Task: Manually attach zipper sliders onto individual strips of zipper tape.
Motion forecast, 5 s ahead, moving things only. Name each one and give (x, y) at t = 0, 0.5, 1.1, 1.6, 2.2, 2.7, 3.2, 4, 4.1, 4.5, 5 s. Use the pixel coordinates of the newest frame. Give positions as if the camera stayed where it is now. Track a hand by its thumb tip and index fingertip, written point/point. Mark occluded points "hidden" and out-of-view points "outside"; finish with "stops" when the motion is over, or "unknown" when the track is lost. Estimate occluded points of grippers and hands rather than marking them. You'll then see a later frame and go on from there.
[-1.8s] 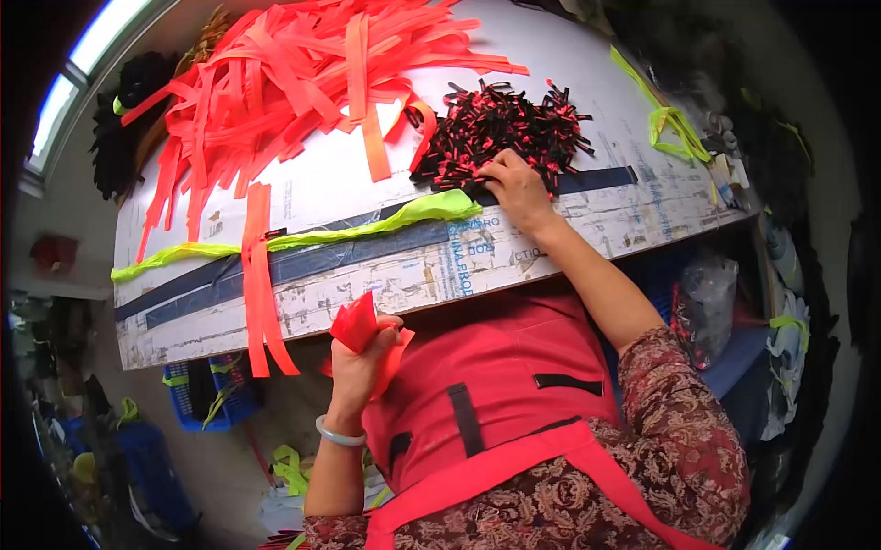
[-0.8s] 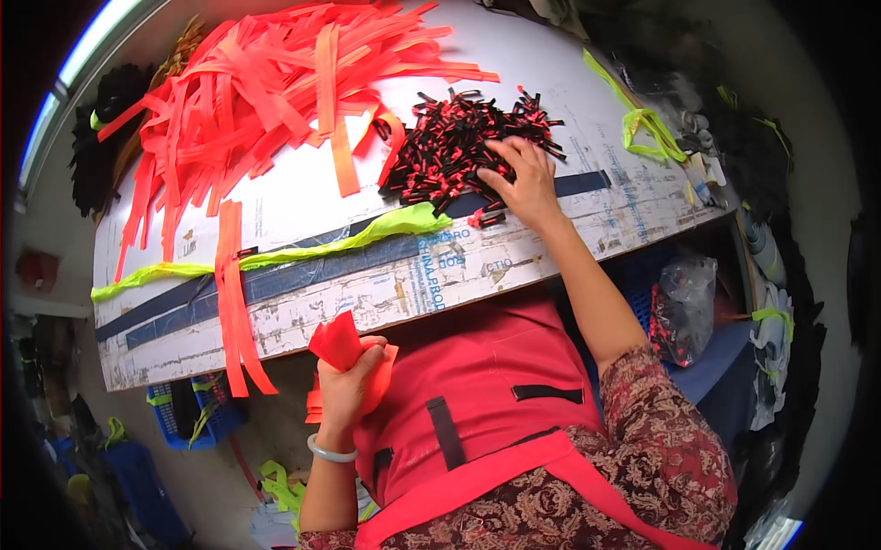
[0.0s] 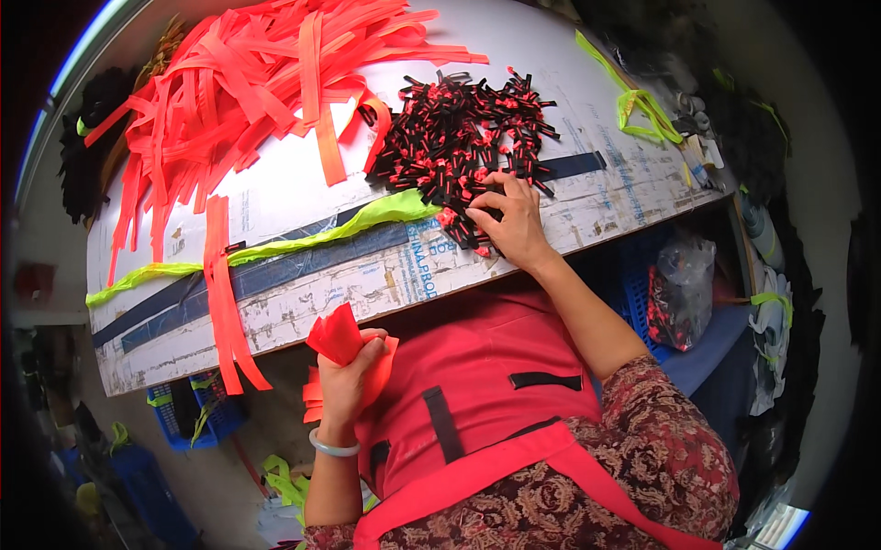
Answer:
bundle of orange zipper tapes: (341, 341) (328, 337) (336, 355) (338, 357) (349, 357) (322, 363) (300, 358) stops
zipper slider with black pull tab: hidden hidden hidden (370, 338) (381, 349) (390, 357) (368, 377) (368, 381) stops
left hand: (378, 342)/(379, 333) (365, 334)/(364, 321) (372, 343)/(372, 329) (367, 349)/(366, 333) (370, 350)/(371, 339) (356, 353)/(356, 344) (342, 360)/(343, 347) (339, 366)/(344, 355) (341, 367)/(346, 357) stops
right hand: (473, 214)/(478, 208) (465, 195)/(474, 191) (385, 317)/(382, 314) (377, 334)/(372, 331) (374, 338)/(373, 339) (383, 322)/(386, 334) (364, 350)/(359, 348) (363, 359)/(363, 362) stops

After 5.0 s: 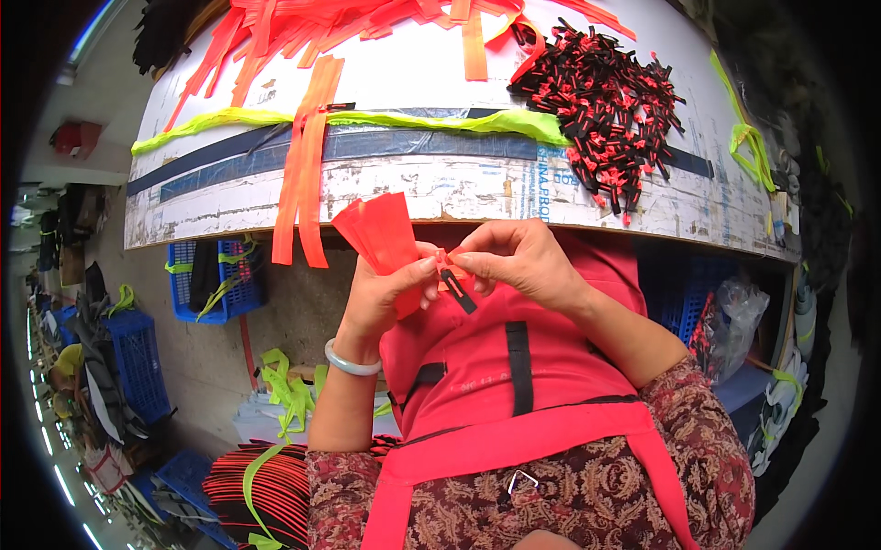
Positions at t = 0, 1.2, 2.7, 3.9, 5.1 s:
bundle of orange zipper tapes: (381, 236) (403, 257) (431, 284) (415, 286) (434, 276)
zipper slider with black pull tab: (456, 286) (474, 285) (479, 306) (476, 318) (481, 311)
left hand: (431, 260)/(440, 255) (445, 269)/(447, 255) (456, 284)/(464, 276) (454, 293)/(458, 279) (461, 287)/(461, 276)
right hand: (464, 257)/(464, 262) (460, 268)/(457, 255) (461, 292)/(461, 277) (457, 307)/(458, 289) (461, 292)/(462, 276)

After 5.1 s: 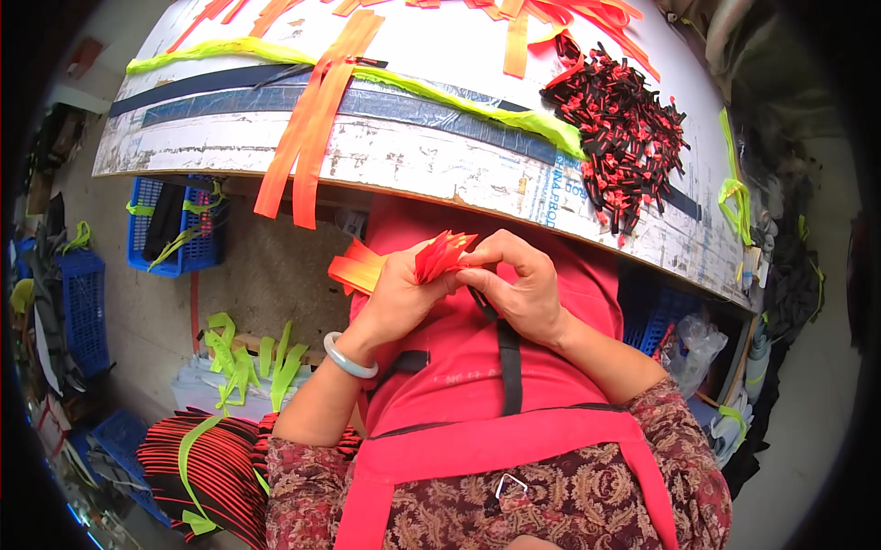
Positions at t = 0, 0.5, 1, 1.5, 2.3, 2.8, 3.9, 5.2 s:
bundle of orange zipper tapes: (436, 257) (417, 240) (428, 251) (435, 264) (441, 259) (420, 231) (396, 224) (413, 234)
zipper slider with black pull tab: (482, 301) (455, 287) (453, 296) (454, 307) (456, 300) (465, 274) (420, 247) (423, 263)
left hand: (462, 274)/(464, 262) (455, 261)/(456, 252) (459, 264)/(461, 249) (457, 274)/(462, 265) (464, 272)/(471, 262) (455, 252)/(460, 246) (445, 248)/(451, 235) (454, 268)/(454, 252)
right hand: (464, 279)/(468, 262) (475, 255)/(469, 249) (470, 264)/(470, 252) (466, 277)/(470, 262) (466, 278)/(472, 260) (484, 245)/(478, 242) (470, 257)/(470, 259) (471, 250)/(468, 244)

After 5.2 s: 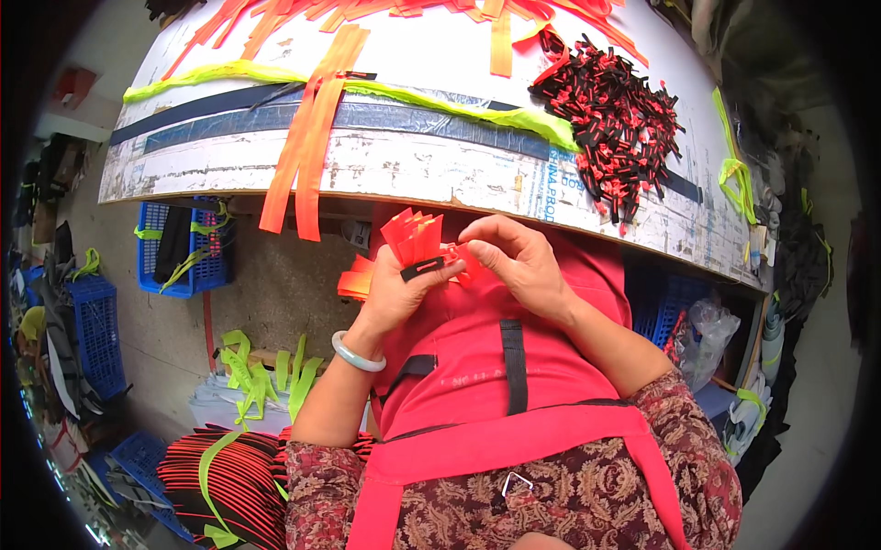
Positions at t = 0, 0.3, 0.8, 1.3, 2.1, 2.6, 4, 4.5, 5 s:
bundle of orange zipper tapes: (413, 239) (434, 256) (437, 260) (446, 263) (442, 267) (441, 265) (451, 243) (440, 240) (444, 235)
zipper slider with black pull tab: (425, 267) (433, 278) (432, 283) (438, 288) (437, 289) (432, 286) (451, 262) (440, 263) (443, 258)
left hand: (455, 270)/(454, 253) (455, 273)/(460, 252) (459, 276)/(464, 254) (462, 280)/(471, 261) (463, 279)/(466, 263) (462, 277)/(468, 263) (481, 263)/(480, 256) (474, 260)/(473, 256) (477, 256)/(475, 251)
right hand: (470, 250)/(467, 245) (461, 270)/(462, 250) (466, 273)/(469, 258) (468, 279)/(472, 260) (469, 275)/(475, 260) (466, 276)/(474, 260) (564, 225)/(570, 224) (575, 207)/(573, 211) (565, 232)/(569, 223)

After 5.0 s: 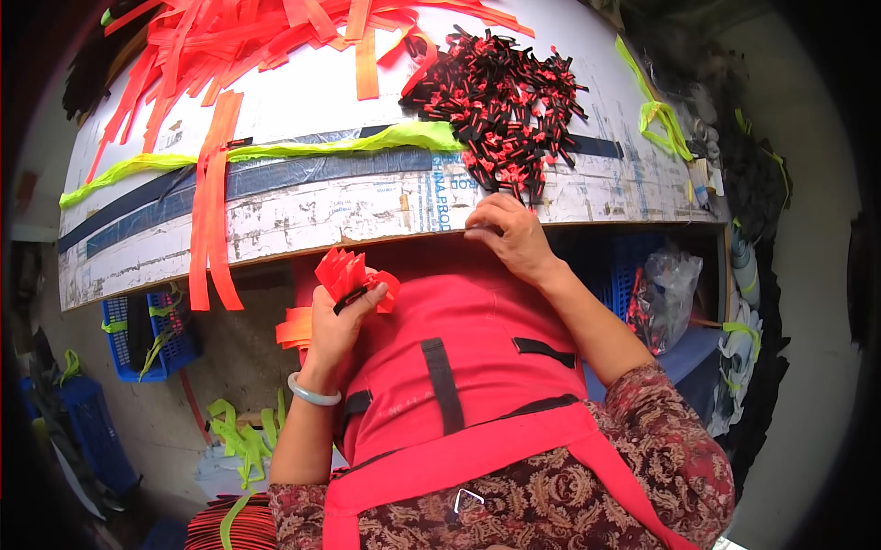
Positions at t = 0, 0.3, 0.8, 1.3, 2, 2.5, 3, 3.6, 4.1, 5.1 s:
bundle of orange zipper tapes: (346, 275) (347, 275) (343, 268) (351, 265) (382, 265) (357, 255) (298, 255) (242, 291) (324, 310) (302, 294)
zipper slider with black pull tab: (351, 297) (354, 296) (350, 291) (373, 265) (395, 256) (387, 249) (373, 284) (315, 308) (337, 230) (371, 305)
left hand: (382, 286)/(380, 281) (383, 285)/(381, 280) (381, 276)/(379, 274) (388, 271)/(392, 275) (413, 251)/(425, 247) (403, 254)/(403, 247) (343, 249)/(347, 251) (281, 274)/(272, 260) (362, 316)/(356, 307) (345, 292)/(342, 279)
right hand: (473, 234)/(475, 223) (472, 230)/(479, 226) (585, 270)/(583, 252) (409, 267)/(407, 273) (421, 237)/(425, 245) (414, 243)/(417, 252) (386, 303)/(386, 291) (339, 314)/(338, 305) (363, 209)/(358, 215) (354, 287)/(344, 267)

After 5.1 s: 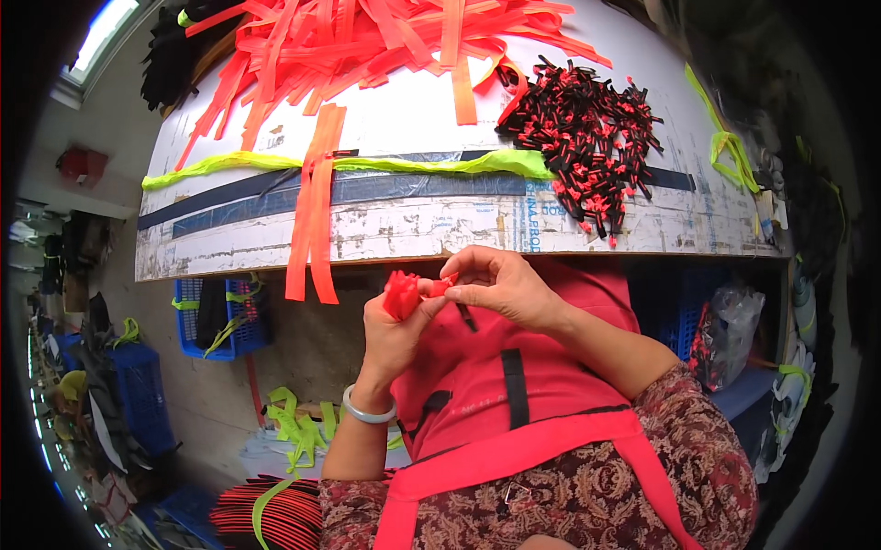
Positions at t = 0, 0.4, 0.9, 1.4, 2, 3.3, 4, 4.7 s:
bundle of orange zipper tapes: (402, 296) (414, 296) (420, 301) (412, 295) (418, 302) (403, 290) (390, 288) (395, 289)
zipper slider with black pull tab: (465, 312) (470, 316) (472, 322) (465, 325) (452, 311) hidden (445, 317) (450, 322)
right hand: (452, 294)/(443, 276) (454, 296)/(454, 294) (454, 300)/(457, 293) (457, 300)/(459, 297) (459, 288)/(456, 287) unknown

